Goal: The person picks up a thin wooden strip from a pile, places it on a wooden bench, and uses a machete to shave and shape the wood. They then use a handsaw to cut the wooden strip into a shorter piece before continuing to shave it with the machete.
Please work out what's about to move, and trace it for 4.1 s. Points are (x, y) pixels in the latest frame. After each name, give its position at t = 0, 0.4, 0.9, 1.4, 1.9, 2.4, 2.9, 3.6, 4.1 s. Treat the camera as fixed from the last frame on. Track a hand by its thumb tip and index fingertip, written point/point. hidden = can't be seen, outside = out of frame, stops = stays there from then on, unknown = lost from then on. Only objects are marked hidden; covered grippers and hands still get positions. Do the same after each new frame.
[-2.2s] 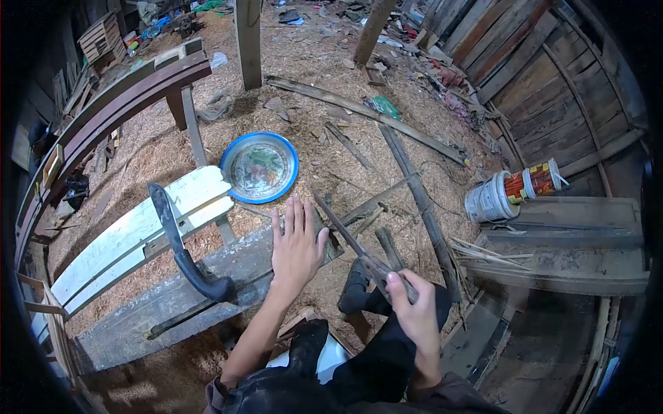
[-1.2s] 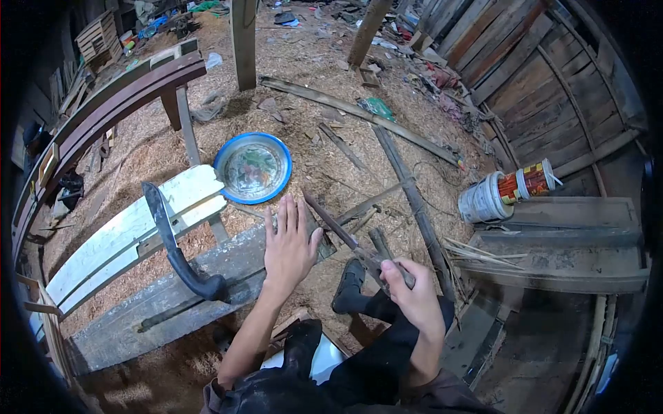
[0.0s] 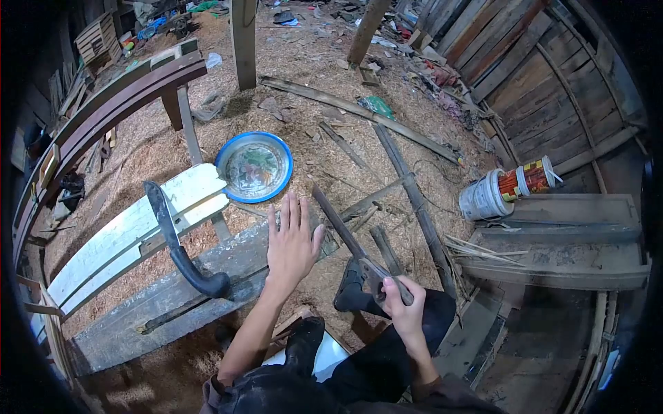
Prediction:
handsaw with grey handle: (358, 253) (352, 243) (350, 238) (353, 244) (356, 245) (356, 250) (357, 251) (345, 235) (348, 239)
right hand: (386, 282)/(383, 296) (374, 269)/(376, 280) (376, 267)/(376, 275) (373, 275)/(373, 278) (383, 271)/(381, 281) (383, 282)/(381, 290) (383, 282)/(381, 291) (369, 261)/(370, 270) (374, 269)/(373, 275)

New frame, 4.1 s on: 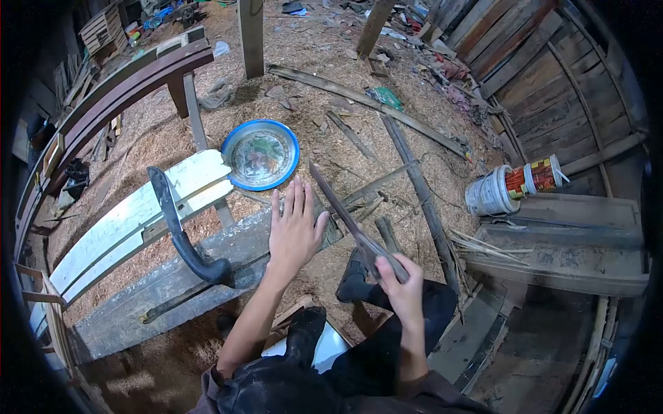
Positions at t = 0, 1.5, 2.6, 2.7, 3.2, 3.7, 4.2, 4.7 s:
handsaw with grey handle: (353, 228) (354, 230) (372, 248) (369, 246) (360, 228) (350, 229) (362, 229) (369, 242)
thin wooden strip: (282, 248) hidden hidden (292, 240) stops
right hand: (378, 259)/(377, 266) (381, 256)/(380, 262) (407, 273)/(403, 283) (402, 269)/(399, 278) (385, 254)/(386, 267) (366, 271)/(375, 273) (387, 260)/(387, 267) (398, 274)/(395, 280)

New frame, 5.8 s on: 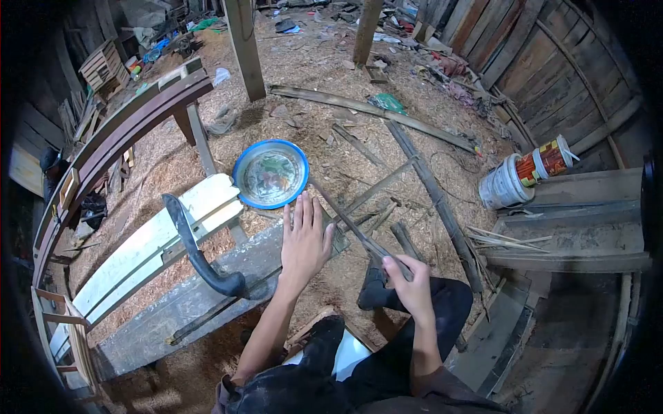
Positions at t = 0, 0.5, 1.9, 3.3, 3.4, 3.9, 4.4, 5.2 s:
handsaw with grey handle: (357, 233) (385, 250) (376, 258) (226, 221) (218, 216) stops
thin wooden strip: (297, 255) (297, 255) (303, 259) (266, 273) (266, 273) (285, 265) (306, 254) (307, 254)
left hand: (331, 225)/(313, 199) (331, 227)/(329, 217) (329, 222)/(313, 199) (198, 251)/(183, 232) (188, 253)/(175, 238) (259, 236)/(249, 212) (326, 210)/(315, 188) (329, 213)/(319, 188)
right hand: (387, 261)/(388, 269) (422, 276)/(418, 287) (413, 287)/(409, 298) (229, 269)/(234, 244) (218, 263)/(221, 239) (298, 216)/(298, 207) (338, 197)/(339, 195) (334, 199)/(335, 201)

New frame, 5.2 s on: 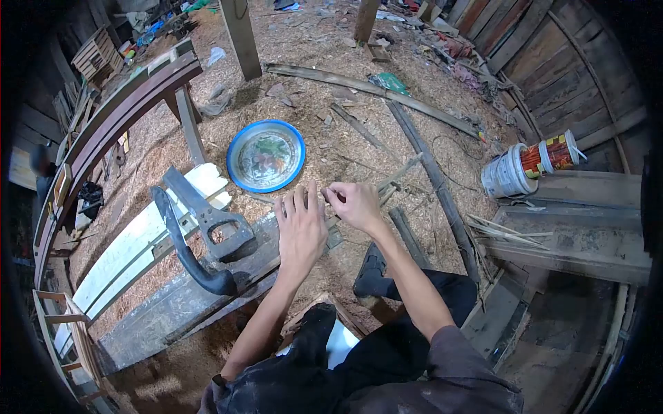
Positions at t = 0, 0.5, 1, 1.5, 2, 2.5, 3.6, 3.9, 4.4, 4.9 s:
thin wooden strip: (297, 249) (295, 252) (296, 257) (297, 253) (295, 257) (296, 259) (294, 261) (293, 260) (286, 270) (278, 273)
left hand: (320, 208)/(310, 181) (315, 209)/(303, 186) (319, 215)/(306, 189) (319, 202)/(305, 180) (319, 203)/(306, 179) (319, 204)/(308, 186) (323, 203)/(313, 192) (322, 203)/(313, 192) (322, 211)/(313, 201) (322, 203)/(314, 194)
right hand: (326, 192)/(328, 193) (346, 220)/(345, 213) (341, 223)/(342, 215) (327, 197)/(331, 197) (323, 198)/(330, 202) (321, 198)/(329, 201) (320, 197)/(326, 201) (320, 198)/(325, 202) (327, 187)/(322, 203) (348, 178)/(349, 186)

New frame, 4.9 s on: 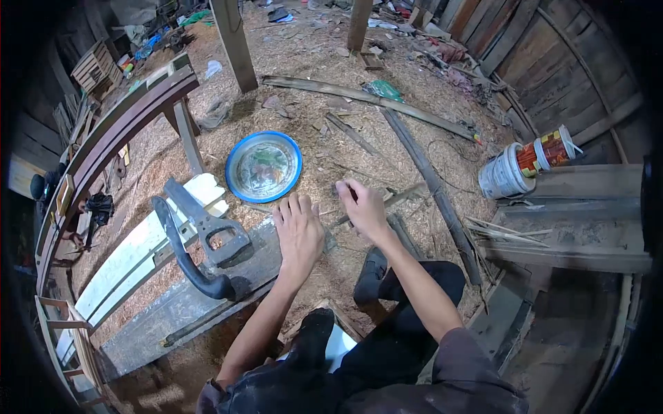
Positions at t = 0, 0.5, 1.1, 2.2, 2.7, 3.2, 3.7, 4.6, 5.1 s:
machete with black handle: (180, 255) (180, 255) (180, 255) (180, 255) (180, 255) (180, 255) (179, 239) (352, 238) (337, 243)
thin wooden strip: (275, 277) (262, 288) (259, 292) (258, 290) (241, 298) (219, 310) (211, 312) (291, 246) (290, 245)
left hand: (315, 208)/(306, 199) (314, 209)/(304, 201) (313, 208)/(304, 198) (312, 208)/(302, 195) (279, 223)/(274, 210) (161, 289)/(155, 280) (213, 313)/(198, 304) (297, 246)/(291, 235) (297, 242)/(295, 232)
right hand: (339, 183)/(341, 191) (332, 233)/(337, 229) (328, 231)/(339, 231) (341, 229)/(345, 232) (319, 227)/(319, 214) (189, 295)/(175, 268) (191, 286)/(177, 243) (360, 286)/(376, 268) (351, 282)/(363, 261)

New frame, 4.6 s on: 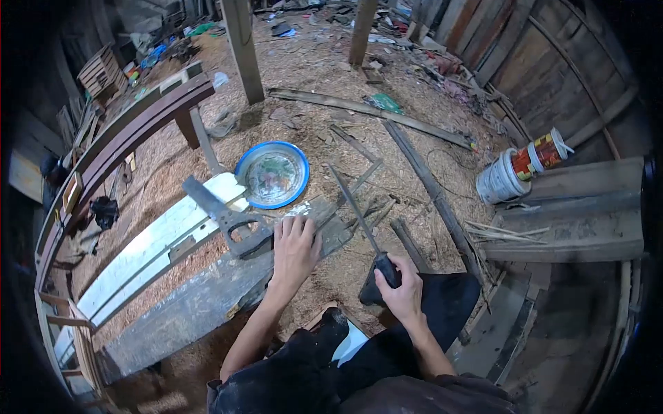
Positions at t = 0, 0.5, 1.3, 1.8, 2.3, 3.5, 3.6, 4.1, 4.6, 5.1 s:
machete with black handle: (367, 230) (353, 235) (373, 209) (356, 214) (339, 213) (349, 201) (360, 185) (342, 214) (341, 216) (339, 206)
thin wooden strip: (314, 234) (313, 233) (311, 231) (318, 227) (320, 229) (323, 218) (328, 217) (326, 221) (327, 215) (325, 213)
left hand: (318, 236)/(313, 225) (319, 231)/(317, 222) (316, 232)/(315, 220) (320, 230)/(317, 222) (321, 225)/(315, 217) (324, 224)/(320, 212) stops
right hand: (377, 270)/(391, 253) (369, 267)/(379, 248) (378, 238)/(386, 228) (372, 240)/(378, 230) (363, 235)/(365, 221) (369, 220)/(375, 209) (375, 208)/(385, 208) (363, 230)/(378, 219) (371, 230)/(376, 221) (373, 223)/(372, 214)

